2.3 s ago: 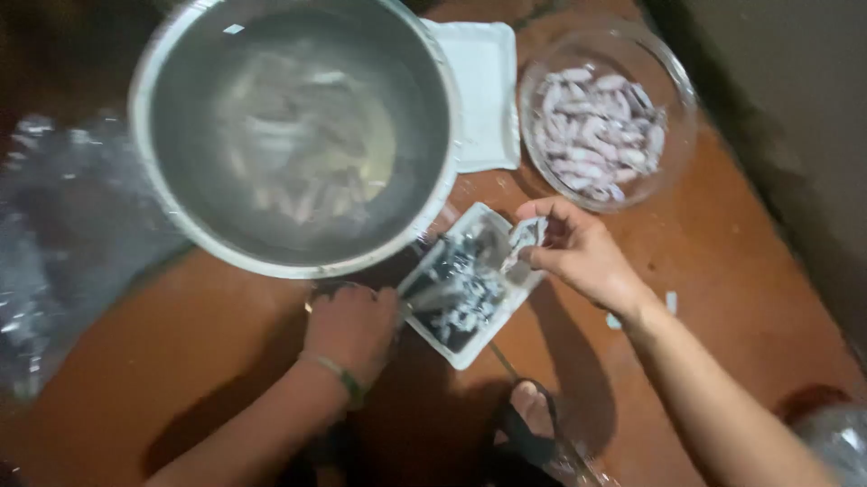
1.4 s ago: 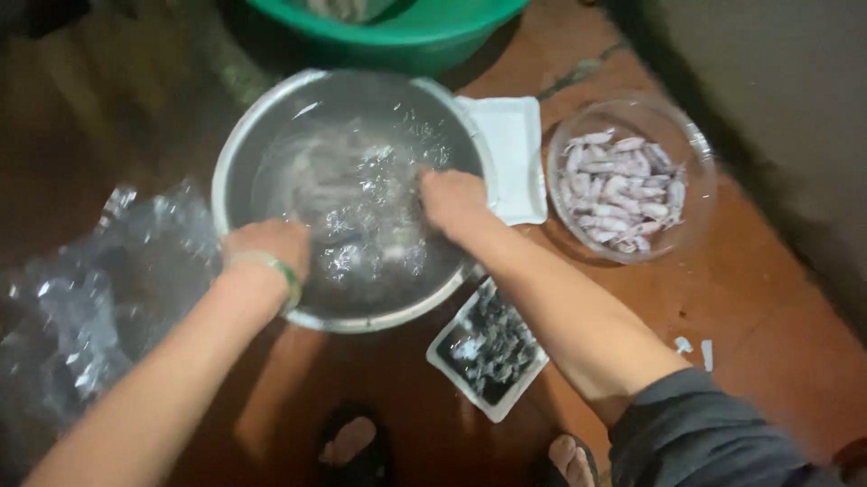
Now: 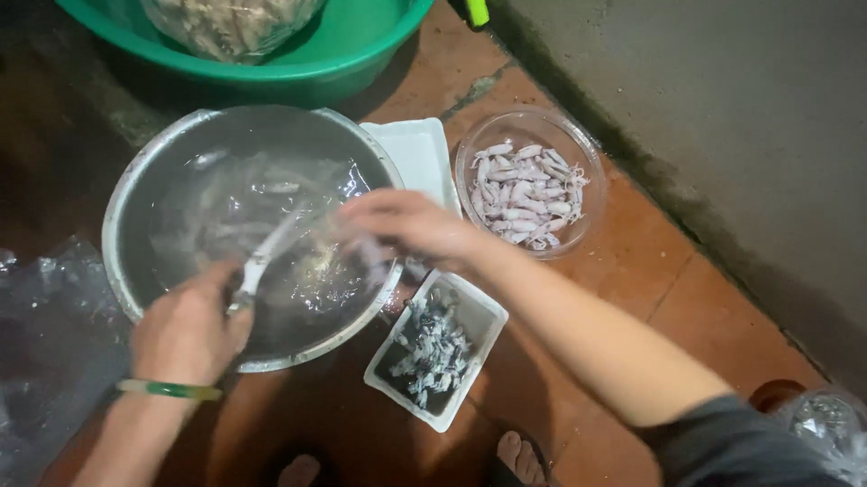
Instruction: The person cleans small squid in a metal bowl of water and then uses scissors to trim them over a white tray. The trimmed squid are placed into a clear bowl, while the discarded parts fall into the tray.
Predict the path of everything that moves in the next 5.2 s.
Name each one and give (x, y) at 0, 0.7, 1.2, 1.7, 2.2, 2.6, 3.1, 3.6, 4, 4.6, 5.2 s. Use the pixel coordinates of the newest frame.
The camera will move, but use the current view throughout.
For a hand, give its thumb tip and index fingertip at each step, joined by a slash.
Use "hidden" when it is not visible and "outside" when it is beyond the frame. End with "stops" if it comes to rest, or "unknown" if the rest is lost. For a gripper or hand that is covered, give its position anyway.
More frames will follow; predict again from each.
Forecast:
metal scissors: (249, 281) (423, 327) (422, 324) (421, 325) (419, 332) (400, 347) (394, 348) (398, 333) (400, 332) (406, 324) (409, 357)
small pale squid: (371, 252) (494, 270) (485, 264) (483, 267) (476, 275) (457, 288) (453, 294) (458, 295) (459, 292) (456, 300) (469, 324)
left hand: (242, 311)/(244, 270) (393, 364)/(405, 335) (400, 367)/(406, 327) (401, 369)/(405, 327) (423, 360)/(435, 335) (409, 376)/(416, 354) (401, 379)/(407, 354) (371, 370)/(374, 339) (371, 367)/(373, 346) (376, 358)/(381, 338) (419, 385)/(415, 354)
right hand: (352, 222)/(334, 217) (500, 257)/(491, 239) (500, 249)/(494, 236) (500, 250)/(494, 239) (497, 261)/(474, 246) (454, 303)/(449, 265) (462, 306)/(463, 276) (472, 302)/(459, 274) (469, 302)/(460, 269) (460, 308)/(453, 273) (470, 327)/(456, 304)

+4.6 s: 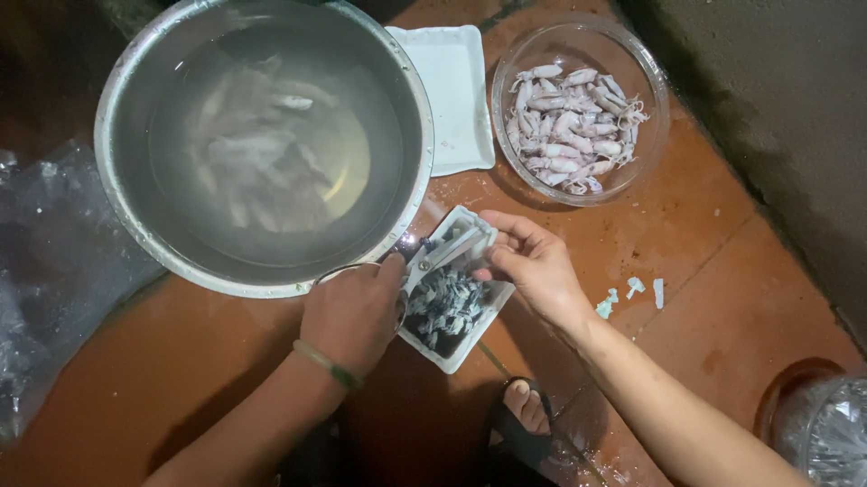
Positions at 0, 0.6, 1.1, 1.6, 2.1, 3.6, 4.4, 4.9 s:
metal scissors: (421, 266) (422, 302) (382, 310) (209, 228) (255, 223) (439, 300) (425, 324) (433, 301)
small pale squid: (478, 245) (490, 273) hidden hidden hidden hidden hidden hidden
small pale squid: hidden hidden hidden hidden hidden (528, 260) (503, 269) (516, 265)
left hand: (387, 299)/(393, 279) (431, 332)/(428, 298) (360, 330)/(357, 323) (208, 254)/(195, 250) (247, 261)/(223, 238) (410, 336)/(431, 293) (442, 361)/(451, 345) (398, 336)/(407, 306)
right hand: (482, 255)/(479, 216) (491, 275)/(478, 250) (532, 130)/(529, 104) (325, 162)/(320, 161) (361, 222)/(354, 221) (546, 277)/(534, 240) (516, 289)/(518, 238) (528, 276)/(523, 247)

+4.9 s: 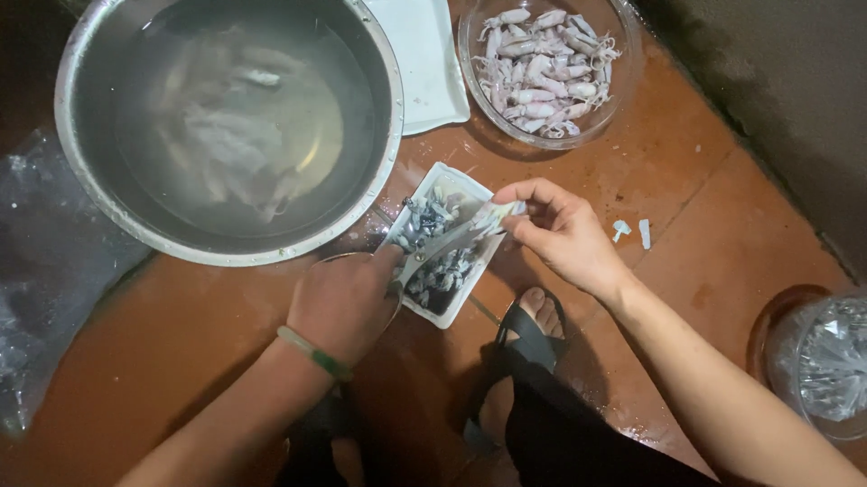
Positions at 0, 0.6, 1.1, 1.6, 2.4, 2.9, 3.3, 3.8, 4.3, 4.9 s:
metal scissors: (416, 258) (425, 254) (411, 262) (395, 278) (396, 290) (426, 253) (434, 259) (432, 263) (428, 274) (415, 277)
small pale squid: (497, 216) (484, 224) (496, 221) (548, 49) stops
small pale squid: hidden hidden hidden hidden (427, 122) (517, 205) (518, 217) (513, 217) (508, 234) (498, 228)
left hand: (385, 296)/(391, 266) (395, 290)/(401, 263) (400, 298)/(408, 260) (391, 313)/(379, 295) (373, 312)/(383, 292) (388, 289)/(402, 255) (400, 296)/(419, 255) (409, 300)/(423, 258) (421, 301)/(441, 264) (433, 308)/(445, 294)
right hand: (507, 222)/(500, 194) (491, 238)/(482, 205) (508, 231)/(503, 194) (378, 115)/(364, 103) (447, 137)/(443, 121) (532, 213)/(513, 192) (533, 220)/(517, 199) (528, 213)/(508, 198) (520, 245)/(490, 219) (512, 241)/(497, 186)

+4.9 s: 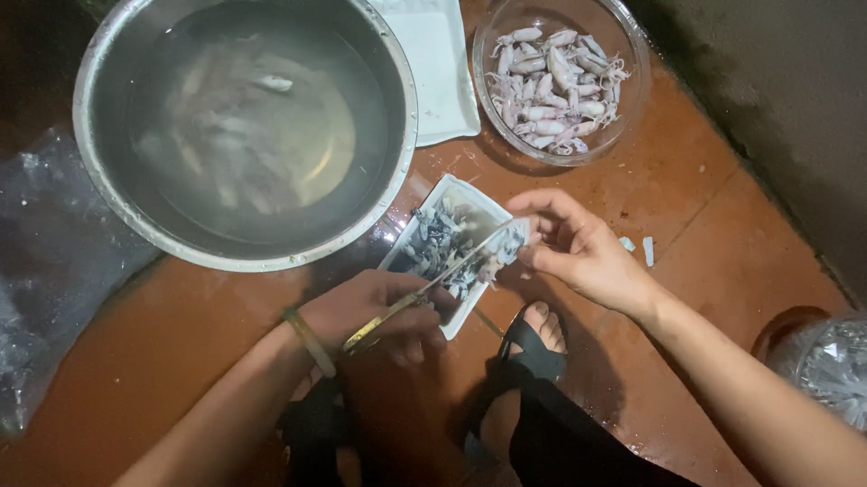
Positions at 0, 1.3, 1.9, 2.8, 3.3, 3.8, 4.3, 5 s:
metal scissors: (425, 288) (434, 269) (442, 263) (248, 198) (174, 167) (126, 174) (266, 177) (456, 248)
small pale squid: (508, 242) (514, 225) (504, 235) hidden hidden hidden hidden hidden
small pale squid: hidden hidden hidden hidden hidden hidden (456, 139) (556, 222)
left hand: (444, 320)/(454, 306) (401, 302)/(403, 290) (411, 303)/(422, 267) (210, 223)/(214, 226) (146, 193)/(153, 179) (124, 210)/(110, 182) (258, 226)/(258, 181) (413, 285)/(438, 248)
right hand: (522, 255)/(508, 200) (525, 239)/(522, 201) (514, 258)/(510, 215) (355, 139)/(350, 126) (533, 65)/(544, 48) (280, 177)/(299, 173) (418, 94)/(422, 123) (561, 232)/(545, 205)

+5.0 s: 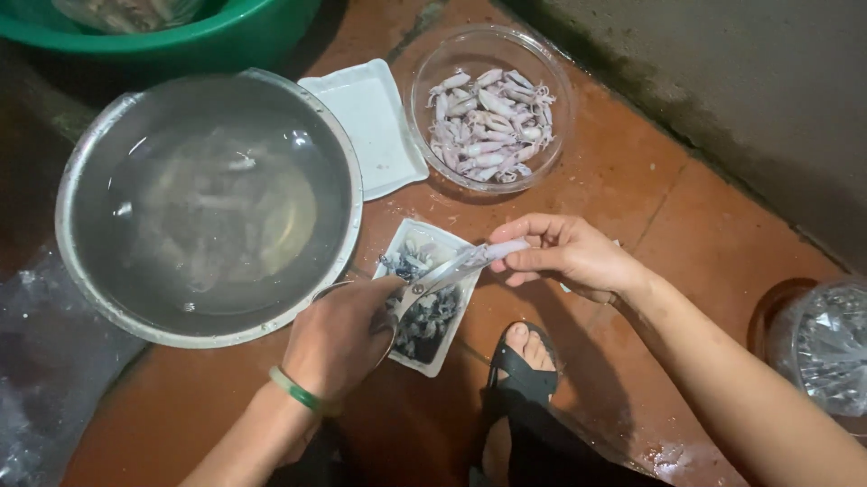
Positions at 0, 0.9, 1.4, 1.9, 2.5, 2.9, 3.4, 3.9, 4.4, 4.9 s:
metal scissors: (417, 289) (409, 311) (406, 316) (407, 324) (395, 327) (406, 316) (406, 315) (411, 312) (411, 330) (362, 326)
small pale squid: (501, 250) (489, 258) (488, 262) (476, 273) (469, 269) (476, 265) (475, 267) (472, 276) (478, 275) (486, 211)
left hand: (382, 332)/(401, 292) (382, 347)/(398, 304) (387, 349)/(402, 306) (419, 352)/(431, 313) (416, 353)/(424, 343) (386, 347)/(386, 329) (382, 348)/(384, 334) (382, 341)/(382, 324) (413, 349)/(429, 317) (350, 356)/(341, 347)
right hand: (506, 259)/(490, 236) (502, 262)/(481, 242) (503, 266)/(481, 249) (486, 287)/(459, 260) (483, 279)/(473, 236) (490, 270)/(474, 247) (489, 277)/(476, 252) (483, 276)/(473, 262) (491, 287)/(467, 270) (498, 211)/(487, 191)

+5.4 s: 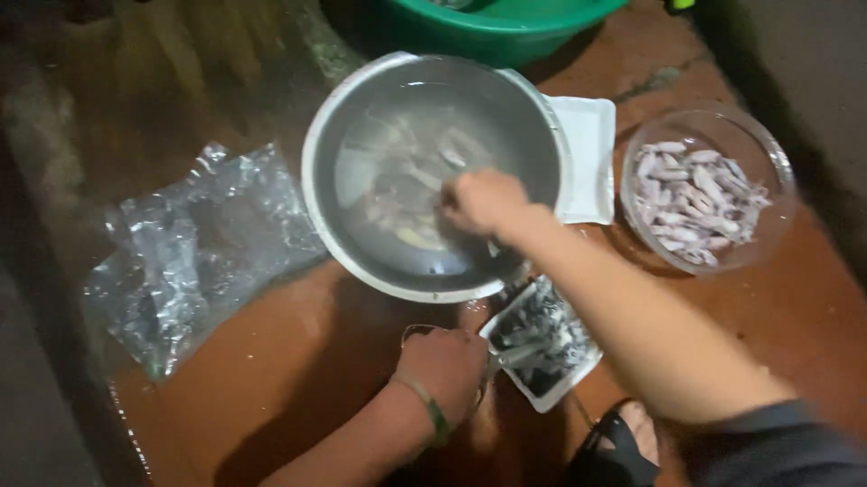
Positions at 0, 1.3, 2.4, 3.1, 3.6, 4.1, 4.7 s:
metal scissors: (496, 360) (567, 316) (555, 337) (557, 345) (563, 358) (562, 362) (552, 344)
small pale squid: hidden (669, 305) (665, 312) (659, 325) (655, 341) (649, 327) (654, 318)
left hand: (468, 378)/(469, 361) (522, 339)/(542, 303) (513, 365)/(534, 333) (520, 377)/(543, 337) (554, 377)/(573, 348) (580, 398)/(587, 378) (527, 376)/(539, 337)
right hand: (446, 208)/(448, 206) (682, 322)/(669, 291) (675, 323)/(667, 296) (675, 334)/(661, 308) (659, 355)/(640, 321) (650, 339)/(644, 310) (666, 329)/(663, 302)

